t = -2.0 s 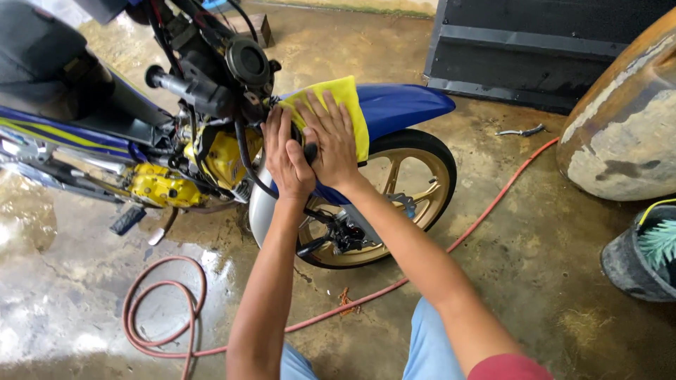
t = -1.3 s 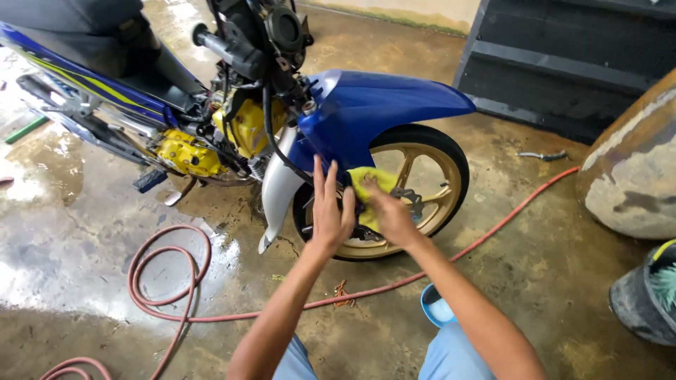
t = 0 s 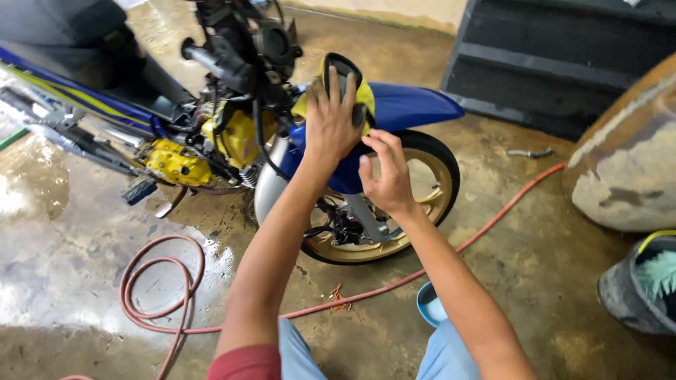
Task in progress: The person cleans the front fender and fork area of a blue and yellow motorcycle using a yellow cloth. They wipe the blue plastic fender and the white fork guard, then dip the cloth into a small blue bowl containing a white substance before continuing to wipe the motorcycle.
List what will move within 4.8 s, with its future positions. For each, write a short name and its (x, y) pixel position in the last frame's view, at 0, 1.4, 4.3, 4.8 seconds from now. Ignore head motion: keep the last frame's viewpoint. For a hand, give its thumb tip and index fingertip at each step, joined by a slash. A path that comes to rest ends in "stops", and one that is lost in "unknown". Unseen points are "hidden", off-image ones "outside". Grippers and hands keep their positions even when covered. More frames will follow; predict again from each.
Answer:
yellow and gray cloth: (338, 93) (333, 175) (222, 15) (291, 48)
left hand: (364, 114)/(352, 75) (341, 201)/(349, 183) unknown
right hand: (364, 156)/(364, 138) (340, 208)/(333, 186) (321, 78)/(319, 64) (357, 111)/(355, 92)

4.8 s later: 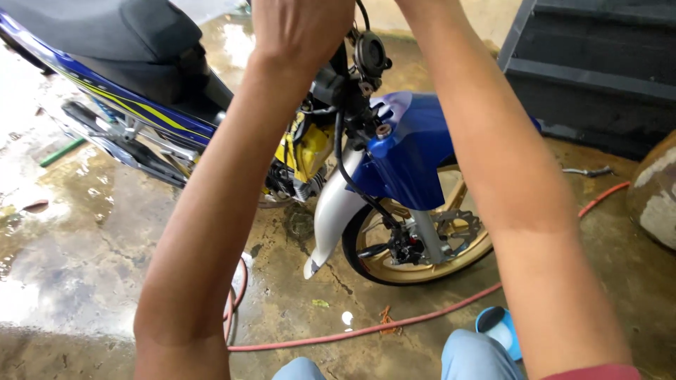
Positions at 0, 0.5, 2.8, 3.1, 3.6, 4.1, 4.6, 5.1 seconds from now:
yellow and gray cloth: (372, 43) (436, 74) (425, 204) (413, 222) (462, 321) (442, 370) outside outside
small blue bowl: (497, 332) (497, 332) (497, 332) (497, 332) (489, 330) (454, 331) (378, 343) (256, 355)
round black applicator pad: (490, 319) (490, 319) (490, 319) (490, 319) (469, 317) (456, 316) (378, 323) (255, 340)
right hand: (426, 109)/(425, 90) (386, 83)/(384, 59) (424, 224)/(426, 190) (460, 269)/(461, 248) (479, 309)/(472, 292) (471, 320)/(468, 311) (398, 311)/(393, 302) (294, 320)/(291, 314)

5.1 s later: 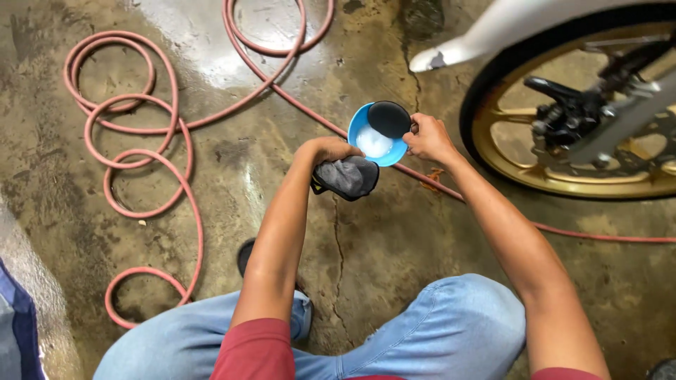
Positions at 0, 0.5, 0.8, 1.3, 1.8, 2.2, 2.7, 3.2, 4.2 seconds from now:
yellow and gray cloth: (346, 177) (291, 99) (268, 54) outside outside outside outside outside (321, 0)
small blue bowl: (378, 135) (317, 49) outside outside outside outside outside outside outside
round black applicator pad: (389, 119) (331, 36) outside outside outside outside outside outside outside
left hand: (368, 159)/(352, 163) (309, 66)/(301, 78) (284, 13)/(281, 31) outside outside outside outside outside outside/(345, 1)
right hand: (407, 136)/(403, 129) (360, 67)/(361, 63) (329, 18)/(335, 8) outside outside outside outside outside outside

